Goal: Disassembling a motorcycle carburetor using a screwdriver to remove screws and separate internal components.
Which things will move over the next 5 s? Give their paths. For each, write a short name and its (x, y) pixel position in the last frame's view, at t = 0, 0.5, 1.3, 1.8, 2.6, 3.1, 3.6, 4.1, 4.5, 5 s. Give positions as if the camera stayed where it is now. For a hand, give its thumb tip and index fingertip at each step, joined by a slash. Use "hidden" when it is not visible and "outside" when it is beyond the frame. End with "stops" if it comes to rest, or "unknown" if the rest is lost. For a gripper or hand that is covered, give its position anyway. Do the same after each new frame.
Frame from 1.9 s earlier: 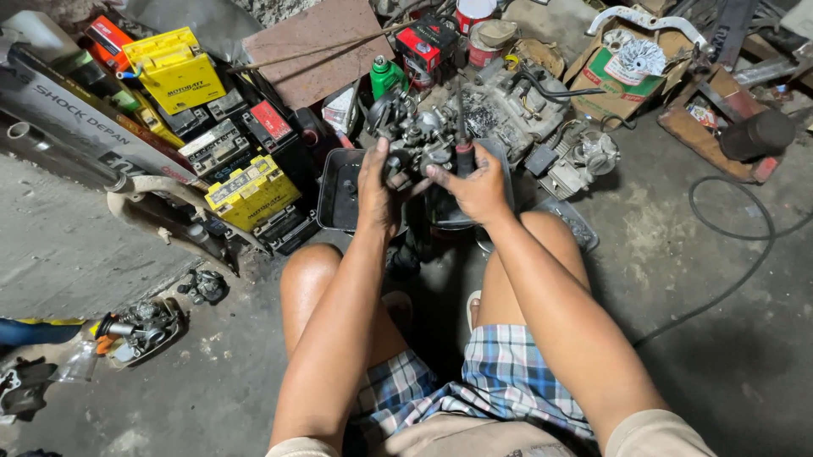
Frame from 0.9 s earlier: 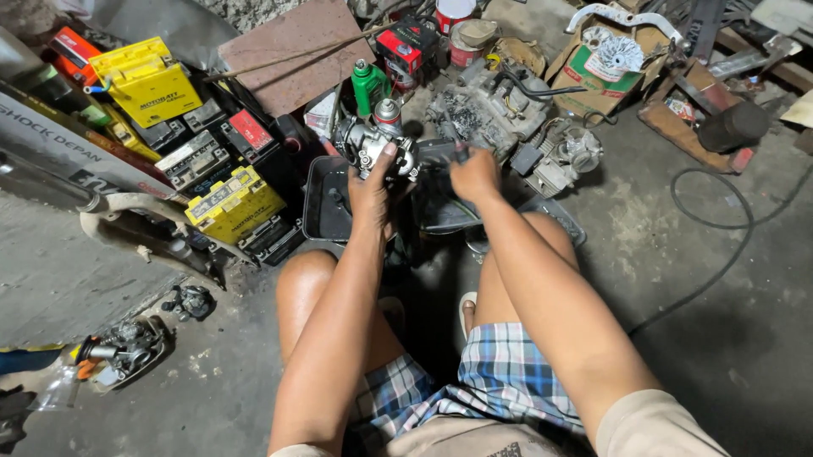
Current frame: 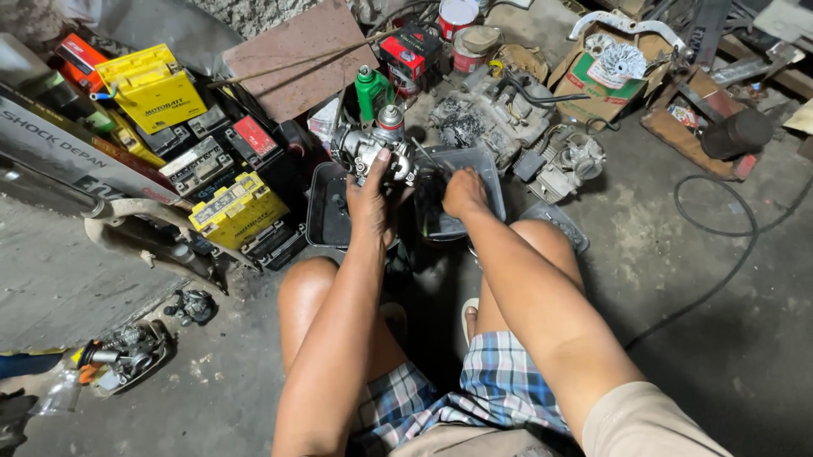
silver metal carburetor: (376, 155) (382, 154) (379, 148) (381, 149) (392, 154) (391, 153) (391, 153) (371, 151) (359, 145) (349, 147)
red and black screwdriver: (445, 174) (447, 176) (449, 170) (468, 141) (459, 146) (451, 150) (447, 153) (457, 149) (463, 136) (437, 158)
left hand: (390, 146)/(363, 160) (395, 142)/(361, 164) (391, 138)/(366, 156) (389, 136)/(368, 153) (403, 163)/(378, 166) (406, 158)/(377, 162) (399, 163)/(374, 169) (371, 137)/(378, 147) (356, 135)/(364, 142) (347, 135)/(354, 142)
right hand: (453, 192)/(458, 182) (449, 197)/(450, 184) (452, 188)/(451, 179) (439, 145)/(444, 141) (423, 149)/(436, 144) (431, 156)/(441, 160) (429, 155)/(437, 160) (455, 153)/(453, 138) (462, 162)/(469, 132) (448, 177)/(451, 152)

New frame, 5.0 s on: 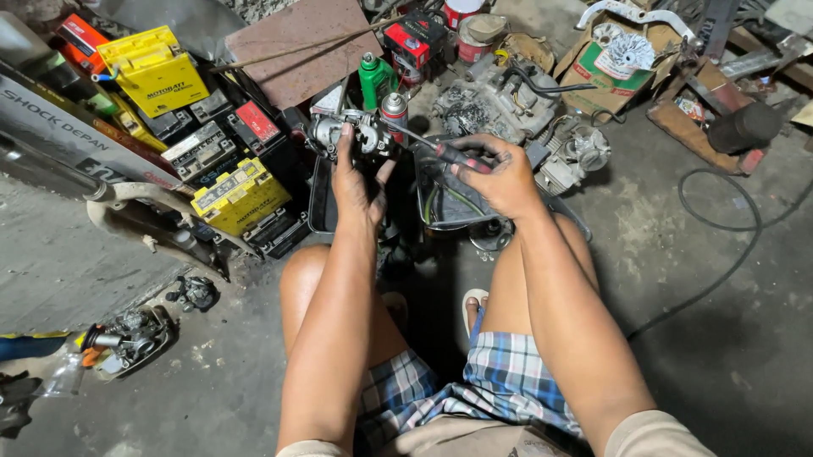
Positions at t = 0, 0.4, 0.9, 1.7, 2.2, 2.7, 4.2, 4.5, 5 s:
left hand: (349, 123)/(355, 131) (348, 124)/(353, 133) (348, 124)/(344, 137) (353, 127)/(326, 155) (348, 130)/(320, 166) (349, 127)/(319, 165) (349, 129)/(324, 163) (349, 129)/(323, 165) (352, 129)/(325, 158)
right hand: (450, 168)/(453, 142) (450, 167)/(453, 142) (450, 167)/(451, 143) (486, 130)/(482, 139) (478, 137)/(479, 134) (485, 131)/(472, 153) (484, 132)/(476, 151) (485, 134)/(478, 147) (488, 125)/(478, 153)

